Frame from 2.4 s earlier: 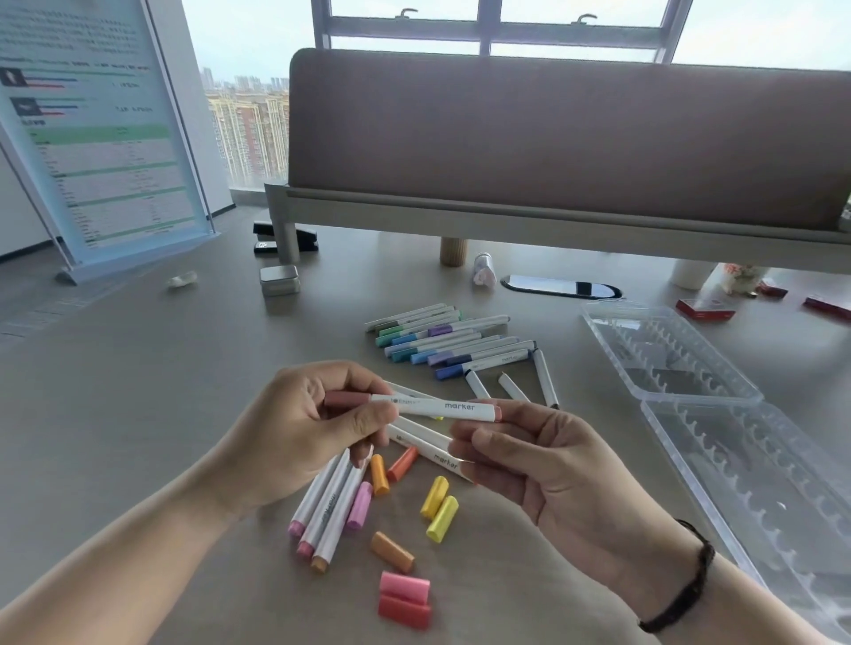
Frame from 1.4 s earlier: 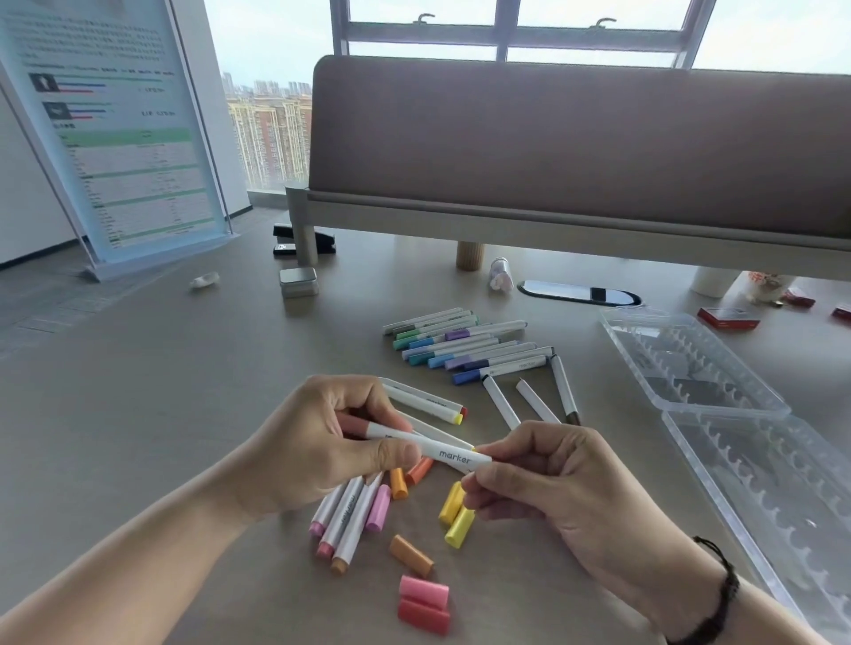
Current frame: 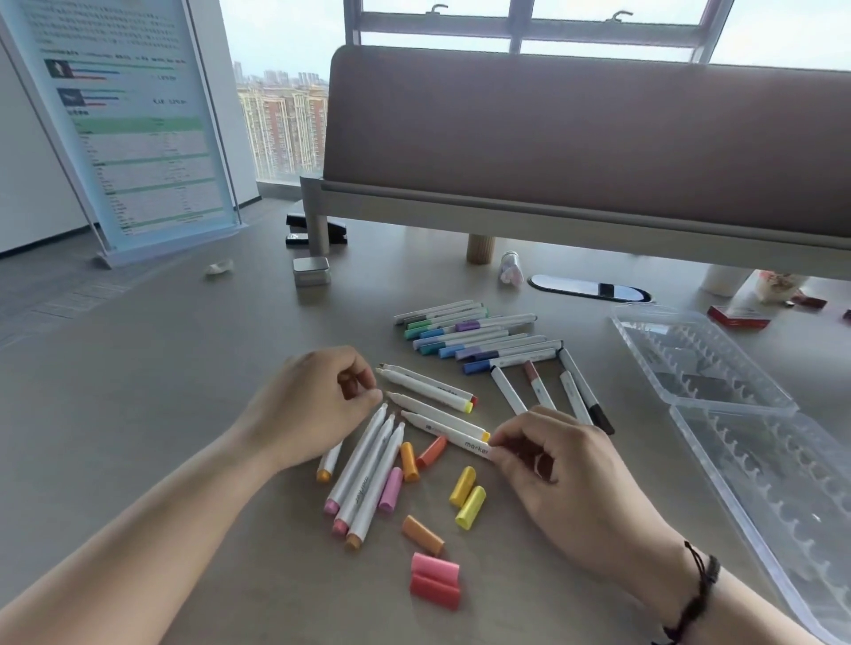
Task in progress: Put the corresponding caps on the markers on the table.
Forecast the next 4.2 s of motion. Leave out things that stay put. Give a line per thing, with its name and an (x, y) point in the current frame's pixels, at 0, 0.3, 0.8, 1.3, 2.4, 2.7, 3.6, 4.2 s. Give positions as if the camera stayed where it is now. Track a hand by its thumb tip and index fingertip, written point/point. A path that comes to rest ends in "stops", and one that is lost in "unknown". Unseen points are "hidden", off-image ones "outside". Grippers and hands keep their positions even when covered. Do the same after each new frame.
white marker with red end: (432, 383) (432, 383) (435, 385) (465, 372) (480, 397) (491, 396) (464, 403) (469, 399)
red cap: (435, 592) (435, 592) (435, 592) (435, 592) (418, 500) (409, 477) (383, 402) (377, 398)
coral pink cap: (435, 569) (435, 569) (435, 569) (435, 569) (439, 493) stops
left hand: (382, 390)/(371, 392) (452, 449)/(438, 442) (422, 401)/(418, 416) (390, 361)/(395, 380) (447, 514)/(449, 502) (448, 439)/(462, 418) (439, 425)/(444, 396) (429, 411)/(432, 407)
right hand: (491, 456)/(489, 456) (512, 413)/(496, 405) (463, 391)/(467, 415) (497, 413)/(496, 420) (521, 424)/(516, 415) (537, 407)/(530, 402) (519, 422)/(506, 417) (500, 453)/(495, 409)

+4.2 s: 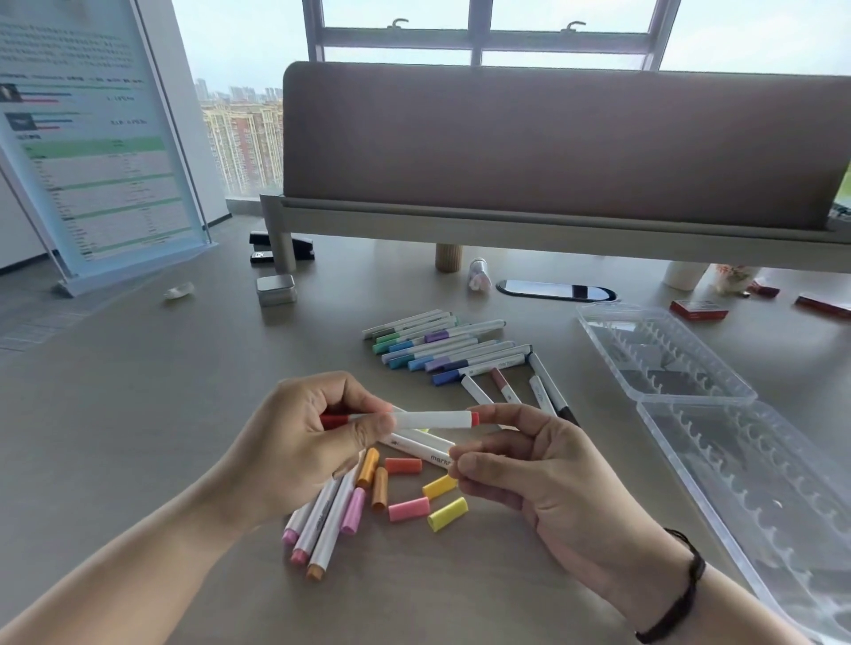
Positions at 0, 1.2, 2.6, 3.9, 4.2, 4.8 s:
white marker with red end: (420, 419) (507, 416) stops
red cap: (335, 422) (514, 374) stops
white marker with red-orange end: (423, 451) (435, 460) (455, 397) (418, 434) (406, 439) (478, 398)
red-orange cap: (402, 465) (408, 468) (357, 378) (346, 425) (343, 420) (446, 385)
left hand: (390, 430)/(394, 426) (409, 462)/(412, 449) (348, 378)/(360, 361) (405, 445)/(401, 432) (401, 443)/(395, 435) (327, 373)/(321, 386)
right hand: (462, 469)/(459, 422) (458, 470)/(456, 460) (511, 404)/(499, 399) (460, 461)/(447, 446) (458, 459)/(448, 460) (508, 401)/(519, 371)

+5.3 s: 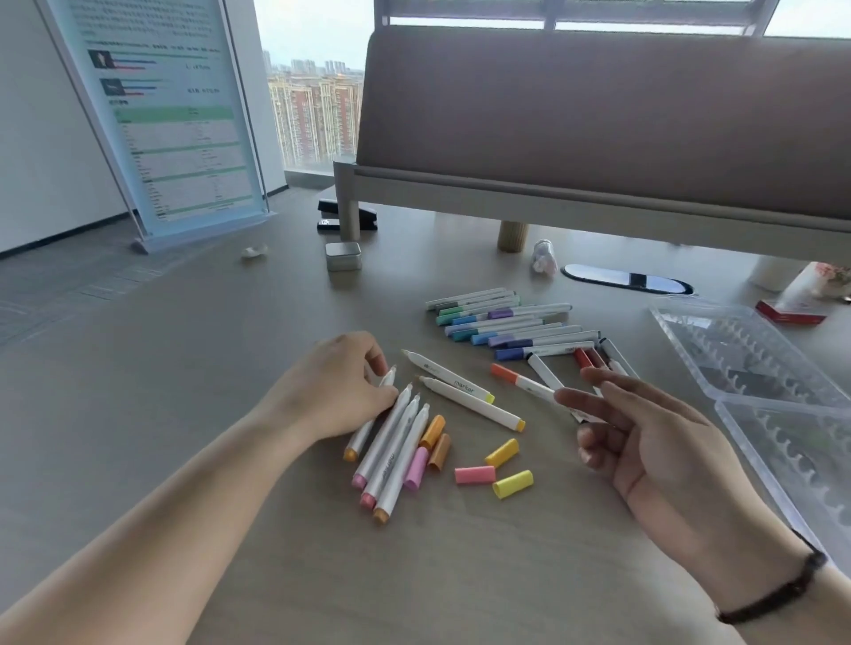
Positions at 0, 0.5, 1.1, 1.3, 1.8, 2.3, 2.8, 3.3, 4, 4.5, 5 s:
white marker with light pink end: (383, 435) (383, 435) (382, 439) (381, 442) (407, 376) (430, 352) (453, 381) (465, 405) (479, 384) (551, 354) (584, 372)
light pink cap: (416, 467) (416, 467) (416, 467) (416, 467) (416, 467) (438, 483) (537, 388) (514, 419) (536, 411) (584, 393) (601, 415)
left hand: (395, 386)/(384, 374) (405, 373)/(390, 376) (412, 393)/(380, 413) (415, 404)/(390, 415) (411, 340)/(407, 367) (437, 346)/(436, 358) (467, 397)/(472, 376) (486, 430)/(484, 408) (458, 396)/(456, 364) (424, 350)/(423, 333) (418, 360)/(415, 374)
right hand: (598, 392)/(576, 379) (466, 493)/(462, 463) (470, 489)/(466, 466) (463, 498)/(465, 457) (409, 517)/(420, 460) (429, 484)/(440, 481) (555, 399)/(531, 384) (527, 439)/(515, 410) (520, 442)/(537, 410) (570, 389)/(596, 407) (533, 429)/(538, 419)

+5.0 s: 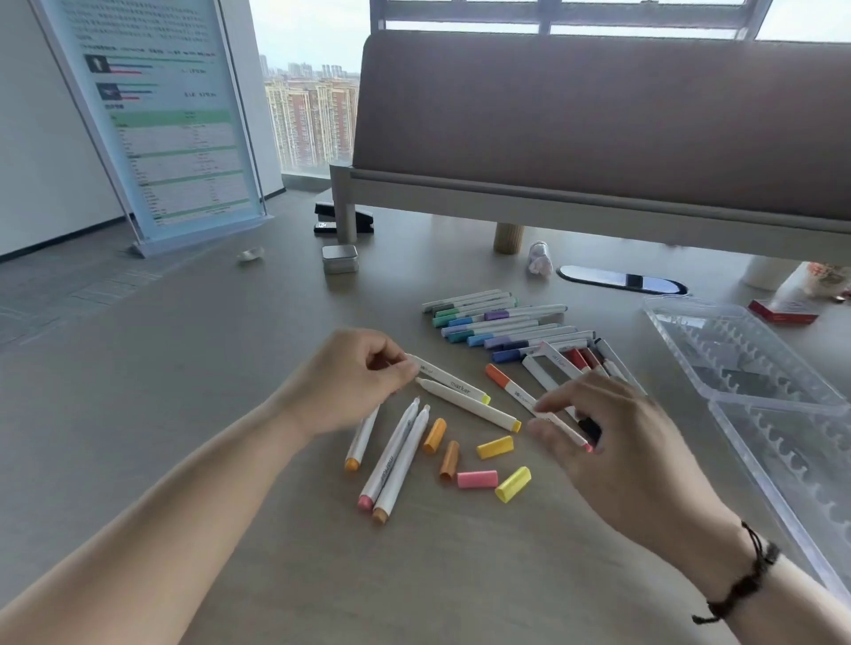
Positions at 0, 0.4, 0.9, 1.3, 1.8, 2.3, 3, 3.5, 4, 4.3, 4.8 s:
light pink cap: (595, 415) (611, 433) stops
white marker with coral pink end: (390, 453) (393, 454) (413, 405) (427, 373) (470, 384) (456, 403) (462, 422) (562, 361) (563, 354) stops
coral pink cap: (477, 479) (478, 481) (504, 424) (512, 417) (541, 381) (513, 409) (503, 436) (587, 400) (584, 406) stops
white marker with orange end: (363, 434) (363, 434) (363, 434) (363, 434) (363, 434) (363, 434) (363, 434) (363, 434) (363, 431) (374, 376) (390, 363)
orange cap: (435, 435) (435, 435) (435, 435) (435, 435) (435, 435) (435, 435) (435, 435) (435, 435) (435, 435) (445, 436) (495, 406)
left hand: (415, 362)/(412, 375) (422, 408)/(395, 421) (420, 367)/(403, 398) (421, 334)/(430, 350) (479, 396)/(478, 385) (484, 419)/(483, 409) (482, 391)/(477, 406) (400, 361)/(367, 382) (388, 403)/(346, 418) (388, 345)/(378, 383) (407, 333)/(429, 355)
right hand: (529, 428)/(533, 419) (463, 489)/(459, 471) (498, 436)/(490, 417) (509, 423)/(493, 410) (557, 379)/(552, 382) (527, 419)/(522, 409) (495, 443)/(509, 439) (584, 401)/(589, 395) (445, 441)/(455, 404) (418, 436)/(441, 418) (475, 441)/(489, 394)

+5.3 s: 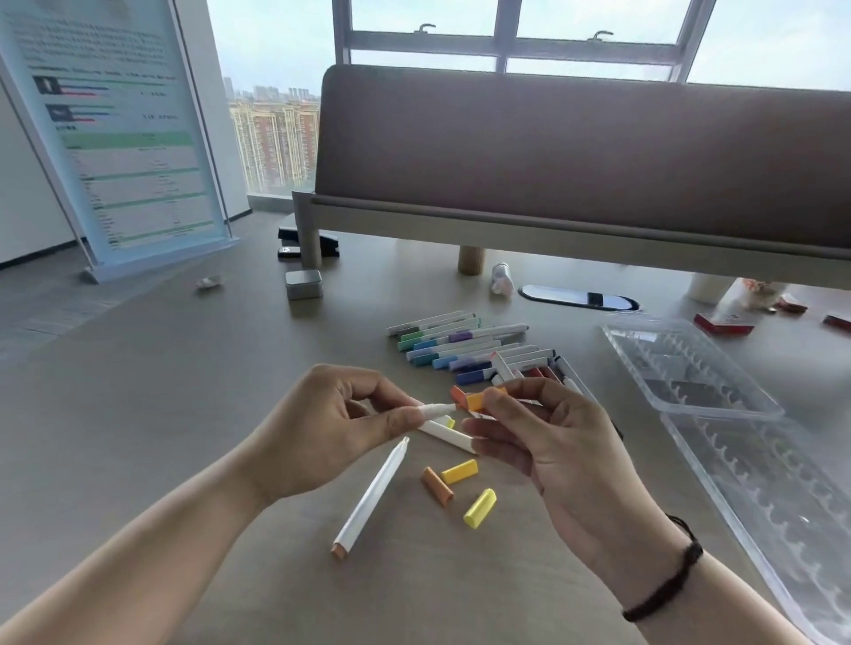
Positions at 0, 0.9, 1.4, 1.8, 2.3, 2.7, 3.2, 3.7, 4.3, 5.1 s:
white marker with orange end: (399, 416) (394, 432) (513, 368) (473, 404) (467, 391) stops
orange cap: (485, 398) (454, 427) (557, 382) hidden hidden hidden hidden hidden hidden hidden
white marker with lemon yellow end: (445, 420) (445, 420) (445, 420) (415, 406) (395, 405) (393, 348) (384, 367) (387, 383) (382, 381) (401, 393)
lemon yellow cap: (480, 507) (480, 507) (480, 507) (480, 507) (487, 515) (479, 490) (474, 418) (480, 411) (481, 409) hidden
left hand: (423, 417)/(425, 413) (439, 442)/(439, 428) (384, 380)/(384, 380) (377, 393)/(399, 385) (371, 387)/(377, 392) (373, 380)/(391, 356) (411, 397)/(404, 371) (422, 416)/(416, 395) (416, 410)/(418, 393) (447, 435)/(442, 415)
right hand: (490, 401)/(481, 397) (461, 429)/(454, 438) (546, 384)/(569, 375) (492, 425)/(490, 418) (482, 502)/(460, 507) (463, 493)/(458, 489) (456, 431)/(458, 415) (468, 424)/(452, 412) (472, 422)/(454, 416) (446, 431)/(446, 435)

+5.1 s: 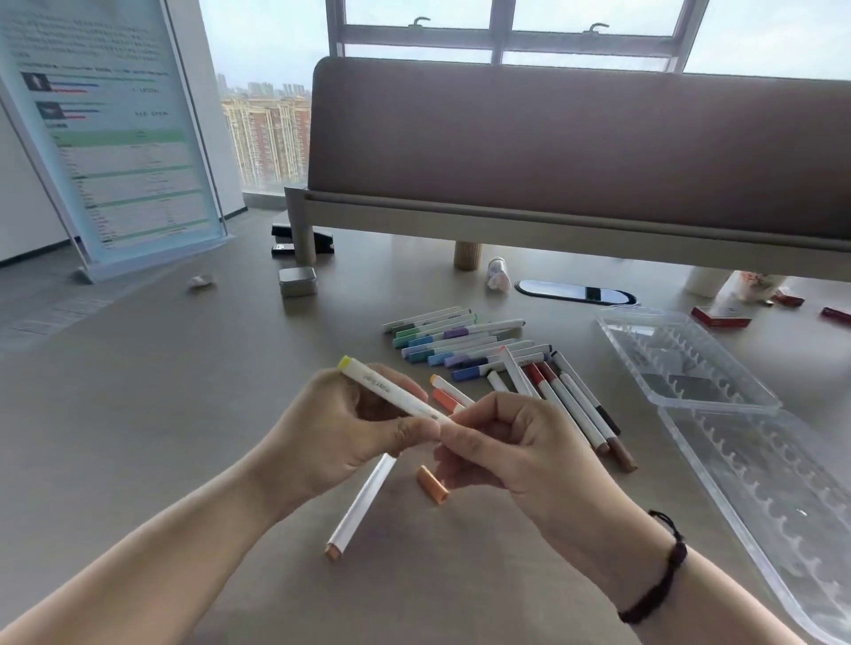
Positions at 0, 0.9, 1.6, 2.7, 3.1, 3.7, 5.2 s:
white marker with lemon yellow end: (392, 391) (514, 385) (514, 385) (514, 385) (514, 385) (514, 385) hidden
white marker with golden yellow end: hidden (430, 429) (357, 359) (375, 385) (373, 394) (498, 386) hidden
golden yellow cap: hidden (458, 474) (465, 423) (450, 411) (448, 419) (545, 414) hidden
white marker with tan end: (363, 503) (363, 503) (363, 503) (363, 503) (363, 503) (367, 501) (409, 406)
tan cap: (432, 484) (432, 484) (432, 484) (432, 484) (432, 484) (432, 484) (486, 390)
left hand: (441, 433)/(436, 412) (404, 422)/(424, 410) (387, 381)/(390, 373) (428, 423)/(423, 401) (430, 431)/(424, 407) (425, 481)/(376, 455) (414, 421)/(406, 409)
right hand: (440, 429)/(441, 433) (444, 469)/(426, 457) (458, 420)/(456, 416) (456, 431)/(451, 424) (458, 437)/(455, 437) (539, 377)/(541, 370) (501, 385)/(489, 379)

